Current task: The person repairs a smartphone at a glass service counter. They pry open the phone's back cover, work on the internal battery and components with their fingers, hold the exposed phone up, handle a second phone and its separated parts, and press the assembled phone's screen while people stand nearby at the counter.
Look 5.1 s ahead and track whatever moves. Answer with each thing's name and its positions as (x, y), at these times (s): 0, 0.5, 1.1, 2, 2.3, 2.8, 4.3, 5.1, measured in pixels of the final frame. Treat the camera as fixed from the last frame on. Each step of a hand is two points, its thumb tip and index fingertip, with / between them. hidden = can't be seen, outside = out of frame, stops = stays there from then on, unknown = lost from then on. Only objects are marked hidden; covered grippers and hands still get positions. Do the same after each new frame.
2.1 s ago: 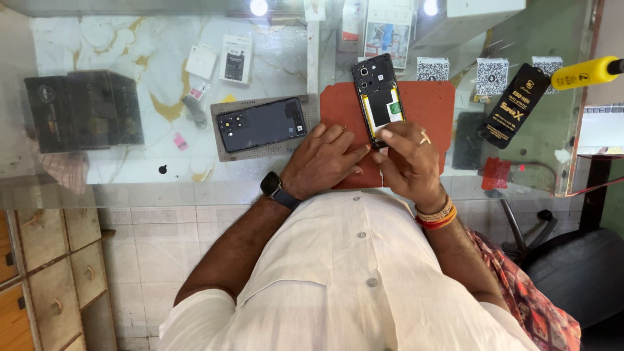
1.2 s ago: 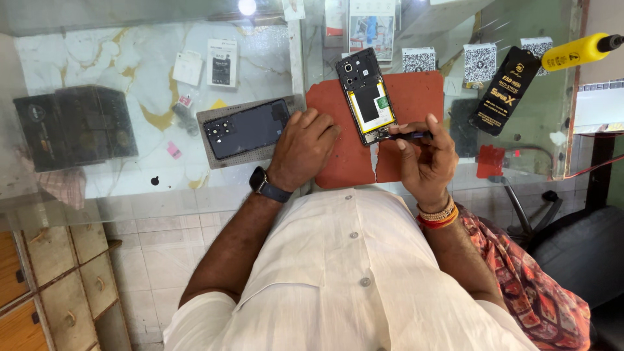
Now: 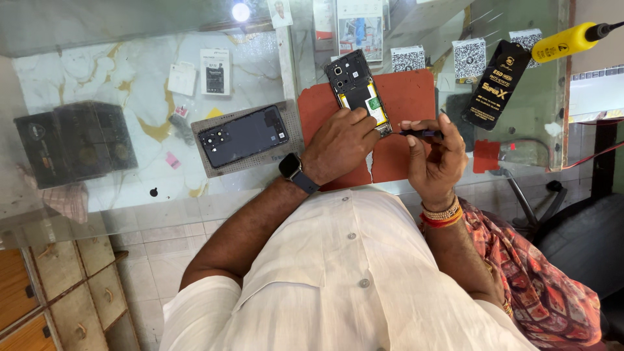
opened smartphone with yellow-edged battery: (359, 95) (318, 57) (244, 87) (232, 69) (198, 38) (249, 23) (319, 142) (278, 82)
dark blue precision screwdriver: (419, 133) (395, 98) (294, 157) hidden hidden hidden hidden (283, 154)
left hand: (372, 140)/(372, 140) (328, 114)/(327, 112) (228, 144)/(227, 132) (219, 137)/(232, 100) (191, 126)/(189, 84) (264, 128)/(257, 73) (308, 188)/(319, 164) (251, 154)/(263, 126)
right hand: (410, 132)/(440, 108) (386, 103)/(422, 64) (293, 159)/(290, 126) (210, 172)/(157, 162) (155, 143)/(83, 128) (250, 126)/(210, 75) (328, 210)/(322, 197) (292, 156)/(285, 112)

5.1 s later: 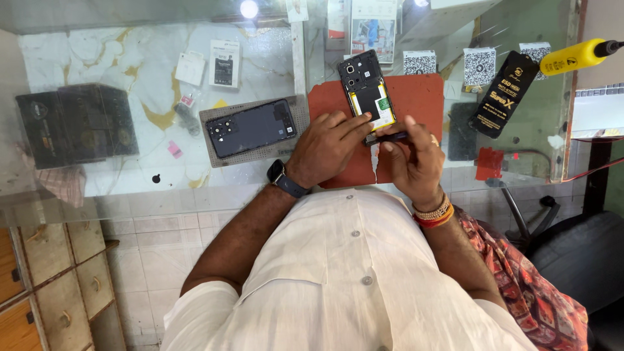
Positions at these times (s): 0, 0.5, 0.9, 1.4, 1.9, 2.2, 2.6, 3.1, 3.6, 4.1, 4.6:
opened smartphone with yellow-edged battery: (368, 96) (365, 91) (365, 91) (366, 123) (369, 140) (367, 139) (363, 137) (361, 140) (361, 132) (367, 138) (373, 145)
dark blue precision screwdriver: (392, 137) (426, 115) (464, 97) (382, 154) (403, 159) (392, 165) (379, 168) (371, 170) (371, 162) (382, 167) (404, 167)
left hand: (357, 139)/(369, 123) (341, 127)/(339, 124) (340, 129)/(349, 118) (345, 130)/(365, 112) (355, 154)/(379, 123) (357, 143)/(360, 118) (351, 134)/(353, 112) (351, 137)/(353, 111) (352, 128)/(354, 100) (358, 134)/(361, 108) (365, 143)/(368, 121)
right hand: (389, 140)/(406, 115) (411, 120)/(460, 91) (456, 108)/(477, 85) (360, 163)/(393, 133) (389, 167)/(401, 150) (394, 170)/(393, 159) (387, 163)/(383, 157) (378, 161)/(376, 155) (380, 155)/(375, 149) (393, 161)/(387, 159) (406, 169)/(399, 156)

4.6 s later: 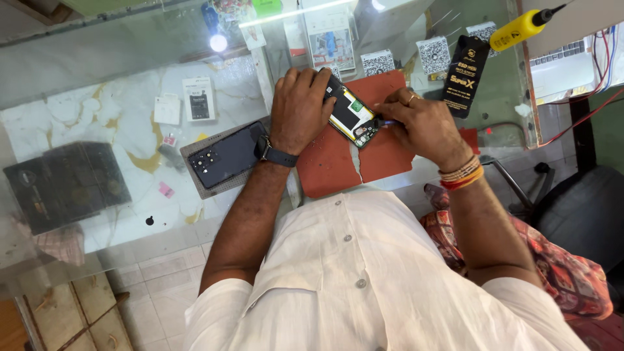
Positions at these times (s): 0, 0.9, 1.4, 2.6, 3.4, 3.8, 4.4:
opened smartphone with yellow-edged battery: (347, 110) (330, 122) (330, 122) (401, 124) (398, 115) (398, 120) (399, 112)
dark blue precision screwdriver: (388, 123) (345, 180) (338, 186) (426, 136) (418, 115) (410, 119) (407, 112)
small black speaker cover strip: (367, 134) (334, 164) (351, 160) stops
black motherboard cover with graphite flap: (304, 28) (304, 28) (304, 28) (397, 111) (391, 95) (391, 99) (386, 89)
left hand: (331, 103)/(328, 71) (234, 174)/(226, 160) (267, 165)/(258, 154) (397, 121)/(399, 103) (392, 104)/(390, 102) (392, 107)/(390, 106) (386, 101)/(384, 93)
right hand: (391, 125)/(377, 108) (330, 182)/(336, 174) (316, 187)/(336, 170) (426, 131)/(421, 125) (403, 123)/(414, 101) (408, 113)/(411, 107) (404, 99)/(400, 96)

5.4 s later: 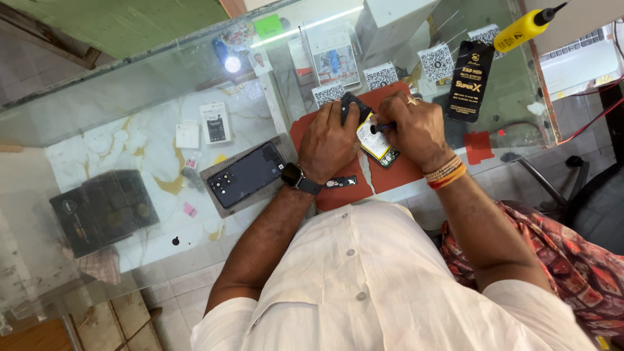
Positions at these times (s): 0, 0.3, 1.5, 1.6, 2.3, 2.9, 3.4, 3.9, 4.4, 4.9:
opened smartphone with yellow-edged battery: (369, 131) (371, 124) (365, 126) (365, 127) (366, 134) (359, 117) (357, 105) (356, 101) (356, 87) (324, 71)
dark blue precision screwdriver: (383, 128) (382, 126) (376, 126) (377, 130) (388, 129) (419, 110) (381, 117) (379, 108) (386, 105) (419, 103)
black motherboard cover with graphite flap: (354, 107) (361, 102) (354, 100) (349, 97) (357, 107) (279, 120) (248, 111) (211, 113) (190, 103) (190, 103)
left hand: (352, 136)/(353, 103) (354, 134)/(355, 102) (345, 116)/(343, 97) (341, 110)/(340, 94) (351, 126)/(352, 114) (279, 121)/(279, 115) (258, 120)/(256, 112) (228, 116)/(227, 108) (305, 114)/(293, 88) (282, 56)/(350, 45)
right hand: (375, 118)/(384, 112) (366, 137)/(381, 108) (373, 126)/(372, 102) (371, 129)/(375, 102) (384, 129)/(381, 100) (390, 123)/(407, 99) (360, 135)/(383, 98) (360, 132)/(383, 97) (356, 120)/(384, 86) (382, 91)/(396, 78)

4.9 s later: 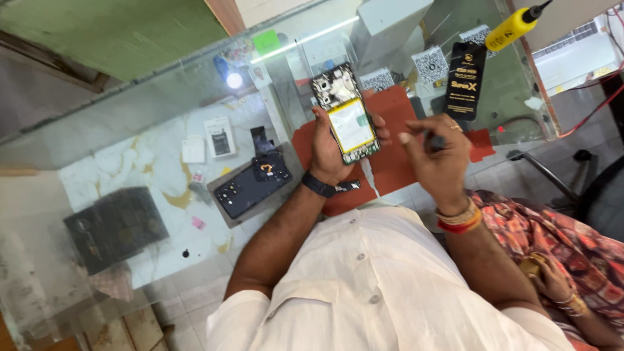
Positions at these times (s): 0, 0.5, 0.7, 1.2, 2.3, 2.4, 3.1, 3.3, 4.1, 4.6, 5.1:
opened smartphone with yellow-edged battery: (346, 114) (337, 121) (338, 122) (321, 127) (321, 137) (319, 144) (321, 143) (312, 138) (290, 129) (285, 120) (300, 118)
dark blue precision screwdriver: (436, 142) (386, 116) (377, 110) (349, 121) (328, 129) (331, 129) (347, 125) (367, 122) (326, 186) (313, 172) (321, 173)
left hand: (311, 107)/(369, 92) (308, 110)/(358, 105) (307, 112)/(355, 114) (296, 117)/(334, 118) (300, 123)/(335, 131) (300, 126)/(337, 139) (296, 124)/(339, 134) (280, 120)/(336, 124) (248, 125)/(310, 109) (250, 114)/(305, 98) (267, 108)/(318, 100)
right hand: (402, 133)/(414, 121) (365, 113)/(368, 105) (358, 107)/(362, 98) (350, 127)/(347, 109) (340, 141)/(338, 125) (340, 143)/(337, 127) (347, 127)/(344, 120) (344, 125)/(351, 117) (318, 167)/(320, 167) (318, 169)/(316, 161) (320, 176)/(333, 164)

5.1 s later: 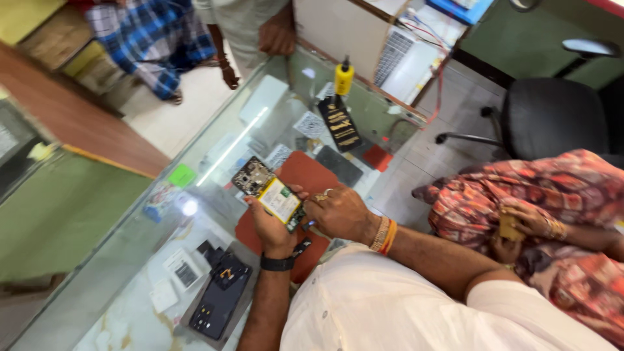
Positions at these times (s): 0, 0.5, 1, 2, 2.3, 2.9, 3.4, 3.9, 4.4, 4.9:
opened smartphone with yellow-edged battery: (270, 194) (271, 196) (267, 202) (259, 207) (256, 208) (207, 210) (207, 215) (224, 240) (202, 327) outside
dark blue precision screwdriver: (310, 224) (310, 228) (334, 207) (340, 191) (336, 194) (345, 157) (323, 145) (335, 142) (347, 140) (347, 140)
small thin yellowish tool: hidden hidden hidden hidden hidden hidden hidden (359, 145) (349, 235) outside
left hand: (241, 200)/(277, 173) (243, 196)/(281, 170) (238, 215)/(277, 180) (225, 222)/(270, 180) (221, 223)/(266, 180) (178, 233)/(214, 188) (176, 241)/(212, 189) (195, 274)/(227, 213) outside/(195, 293) outside
right hand: (312, 228)/(315, 212) (308, 228)/(311, 216) (306, 217)/(309, 208) (307, 213)/(304, 212) (304, 216)/(305, 214) (333, 169)/(331, 158) (322, 154)/(321, 151) (345, 141)/(347, 136) (345, 151)/(344, 151) (334, 347)/(333, 349)

